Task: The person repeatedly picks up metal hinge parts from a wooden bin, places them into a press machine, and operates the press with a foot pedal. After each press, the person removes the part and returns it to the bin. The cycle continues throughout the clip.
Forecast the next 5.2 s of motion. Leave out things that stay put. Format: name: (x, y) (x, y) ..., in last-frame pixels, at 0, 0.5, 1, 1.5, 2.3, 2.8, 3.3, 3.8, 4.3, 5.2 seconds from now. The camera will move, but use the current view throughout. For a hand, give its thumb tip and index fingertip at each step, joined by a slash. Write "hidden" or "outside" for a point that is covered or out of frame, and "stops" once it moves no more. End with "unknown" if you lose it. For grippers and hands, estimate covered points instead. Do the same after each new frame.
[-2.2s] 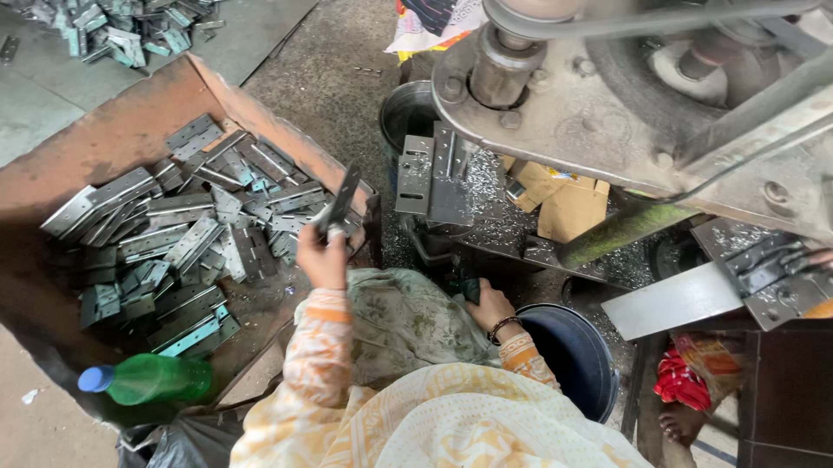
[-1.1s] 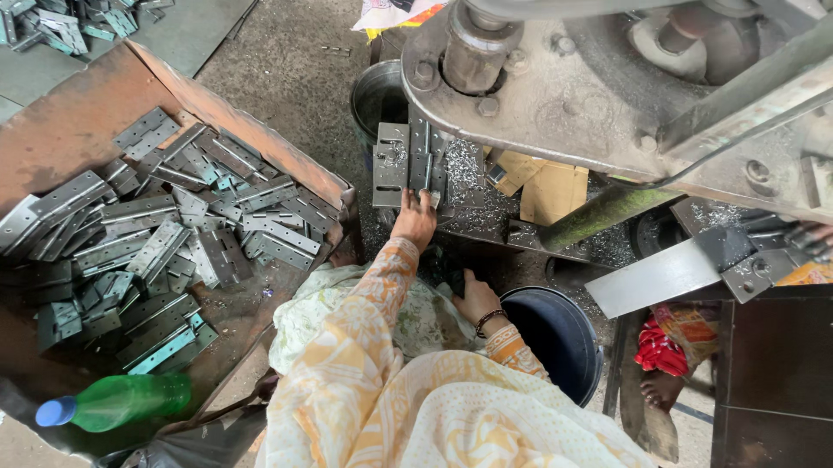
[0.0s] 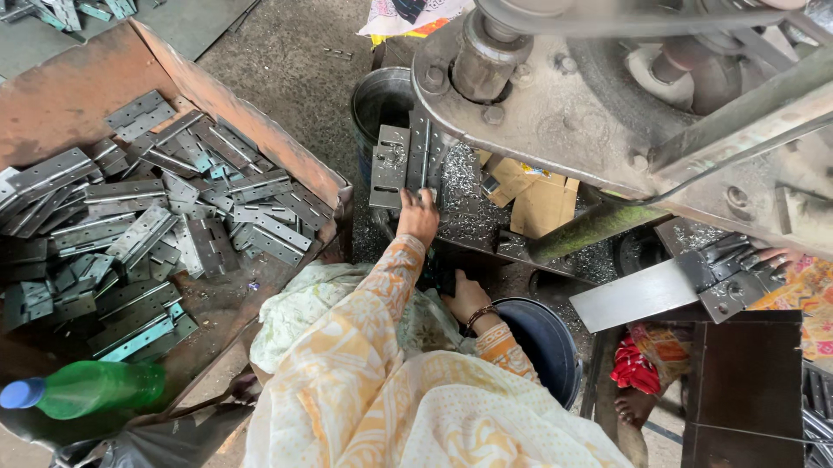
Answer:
steel butt hinge: (426, 159) (425, 167) (427, 167) (424, 170) (426, 159) (427, 151) (418, 143) (424, 144) (425, 200) (464, 238)
metal lever with dark green wrapped grip: (445, 278) (441, 286) (443, 301) (441, 287) (438, 291) (438, 285) (429, 294) (437, 291) (451, 287) (462, 277)
left hand: (430, 215)/(425, 202) (433, 210)/(428, 196) (435, 207)/(426, 192) (416, 216)/(413, 195) (417, 207)/(418, 186) (417, 195)/(414, 181) (410, 186)/(408, 172) (418, 179)/(415, 162) (418, 238)/(415, 223) (426, 241)/(429, 231)
right hand: (443, 298)/(458, 279) (443, 305)/(457, 279) (436, 310)/(451, 283) (441, 305)/(453, 282) (441, 308)/(454, 279) (441, 304)/(455, 276) (434, 313)/(448, 284) (440, 309)/(453, 281) (445, 297)/(457, 279) (475, 264)/(483, 250)

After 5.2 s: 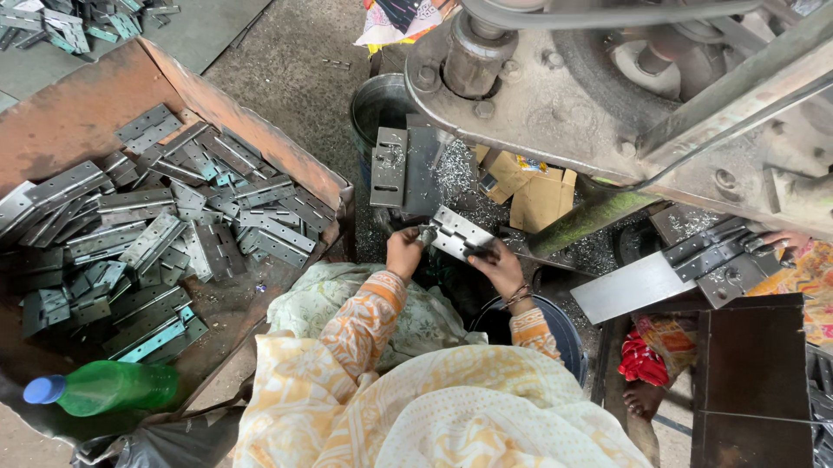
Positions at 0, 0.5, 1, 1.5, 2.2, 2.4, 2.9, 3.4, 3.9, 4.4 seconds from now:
steel butt hinge: (459, 234) (466, 256) (465, 206) (484, 189) (460, 173) (468, 172) (485, 176) (422, 198) (424, 193) (420, 182)
left hand: (422, 239)/(425, 229) (430, 255)/(439, 246) (405, 254)/(405, 239) (405, 258)/(405, 244) (404, 259)/(406, 246) (407, 260)/(409, 248) (406, 254)/(407, 243) (398, 247)/(396, 234) (420, 225)/(418, 207) (418, 210)/(413, 194)
right hand: (471, 259)/(478, 246) (476, 273)/(480, 260) (472, 223)/(484, 217) (492, 208)/(504, 203) (486, 174)/(495, 172) (470, 185)/(482, 183) (490, 199)/(494, 189) (426, 226)/(421, 211) (435, 272)/(446, 231) (441, 302)/(454, 285)

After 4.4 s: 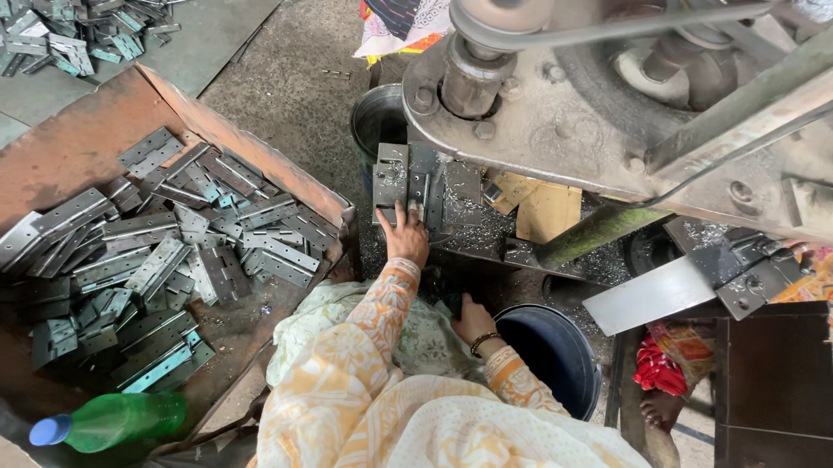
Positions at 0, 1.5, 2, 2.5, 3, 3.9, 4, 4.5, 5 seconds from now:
steel butt hinge: (426, 198) (424, 176) (424, 169) (417, 164) (424, 162) stops
steel butt hinge: (282, 259) (282, 259) (282, 259) (282, 259) (282, 259) (264, 261) (243, 254) (401, 214) (423, 208)
metal lever with dark green wrapped grip: (452, 299) (443, 301) (435, 304) (428, 327) (417, 311) (403, 295) (410, 296) (456, 304) (461, 294)
left hand: (425, 227)/(419, 210) (419, 219)/(415, 204) (417, 216)/(412, 204) (415, 214)/(411, 200) (342, 231)/(333, 214) (276, 263)/(240, 269) (271, 260)/(233, 259) (396, 216)/(376, 193) (425, 242)/(422, 218)
right hand: (451, 319)/(463, 300) (448, 317)/(459, 295) (447, 314)/(459, 290) (436, 334)/(449, 305) (451, 319)/(462, 294) (448, 313)/(462, 293) stops

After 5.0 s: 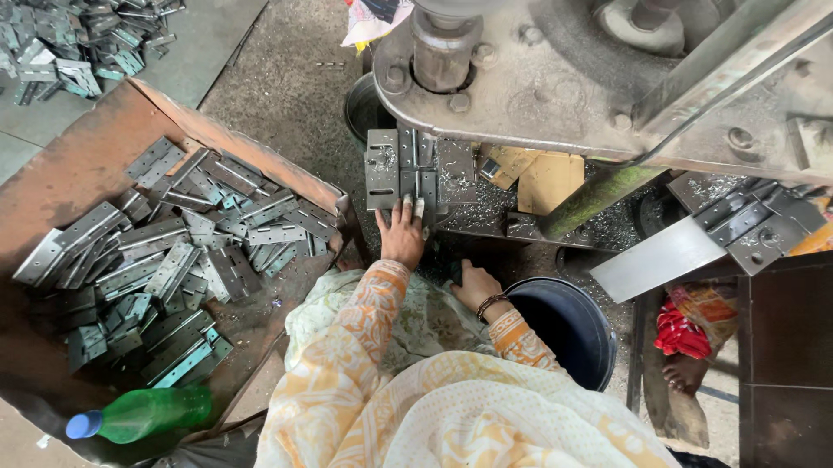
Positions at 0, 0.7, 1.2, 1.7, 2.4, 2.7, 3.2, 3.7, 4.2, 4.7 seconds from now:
steel butt hinge: (418, 192) (421, 182) (415, 160) (415, 155) (405, 175) (408, 175) (408, 164) (412, 161) (410, 145) (406, 159)
metal lever with dark green wrapped grip: (450, 269) (456, 275) (456, 289) (452, 296) (452, 288) (448, 294) (453, 289) (452, 295) (453, 296) (450, 283)
left hand: (422, 226)/(417, 202) (423, 212)/(423, 198) (426, 209)/(421, 196) (427, 207)/(424, 195) (416, 213)/(407, 204) (417, 210)/(408, 201) (411, 212)/(411, 197) (414, 209)/(410, 198) (409, 188)/(408, 173) (410, 200)/(406, 188)
right hand: (452, 288)/(466, 269) (456, 296)/(471, 279) (459, 302)/(468, 275) (451, 307)/(464, 278) (454, 303)/(463, 275) (445, 310)/(460, 279) (456, 305)/(465, 277) stops

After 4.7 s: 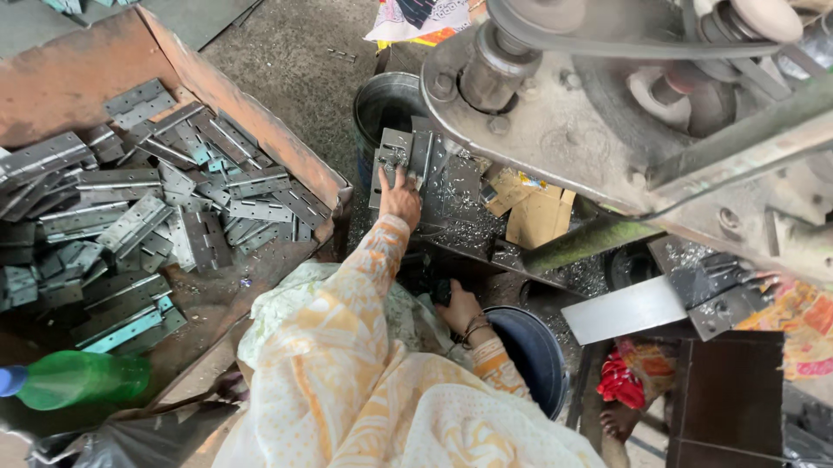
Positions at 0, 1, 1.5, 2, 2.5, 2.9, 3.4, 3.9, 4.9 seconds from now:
steel butt hinge: (427, 159) (456, 226) (435, 203) (431, 189) (428, 184) (427, 178) (432, 168) (431, 158) (428, 146)
left hand: (418, 199)/(415, 186) (422, 225)/(423, 216) (405, 210)/(396, 188) (423, 224)/(422, 203) (421, 217)/(420, 195) (418, 211)/(418, 195) (422, 216)/(420, 201) (422, 208)/(419, 197) (419, 197)/(417, 183)
right hand: (436, 308)/(451, 286) (472, 250)/(478, 242) (444, 230)/(441, 217) (443, 289)/(454, 261) (434, 310)/(450, 282) (438, 311)/(452, 282) (439, 305)/(453, 276) (427, 312)/(443, 285) (431, 313)/(446, 284)

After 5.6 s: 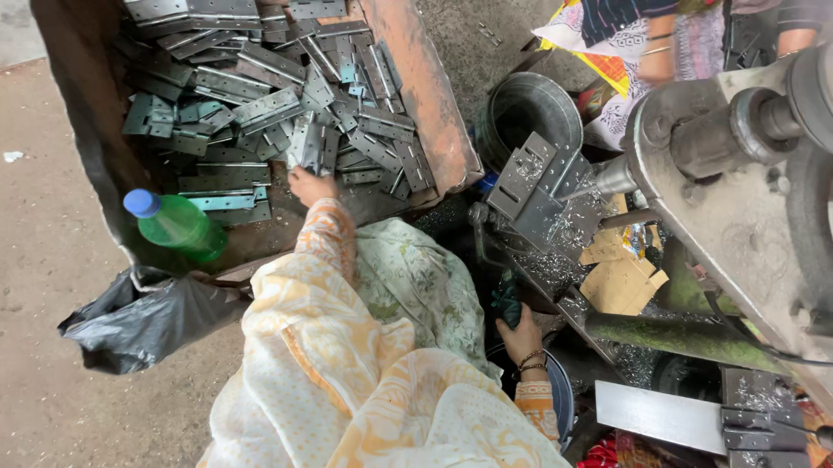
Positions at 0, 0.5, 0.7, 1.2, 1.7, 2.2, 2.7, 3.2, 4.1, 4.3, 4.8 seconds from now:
dark steel butt hinge: (318, 149) (315, 148) (365, 184) (595, 255) (564, 216) (563, 215) (565, 207) (574, 207) (570, 200) (575, 186) (580, 185)
metal lever with dark green wrapped grip: (508, 302) (506, 303) (506, 299) (514, 304) (509, 303) (497, 315) (508, 302) (494, 309) stops
left hand: (327, 174)/(299, 164) (314, 169)/(292, 149) (354, 169)/(347, 146) (538, 273)/(566, 266) (522, 244)/(524, 232) (526, 240)/(531, 223) (527, 236)/(531, 221) (536, 242)/(544, 221) (530, 235)/(532, 216) (535, 224)/(534, 206) (539, 220)/(540, 203)

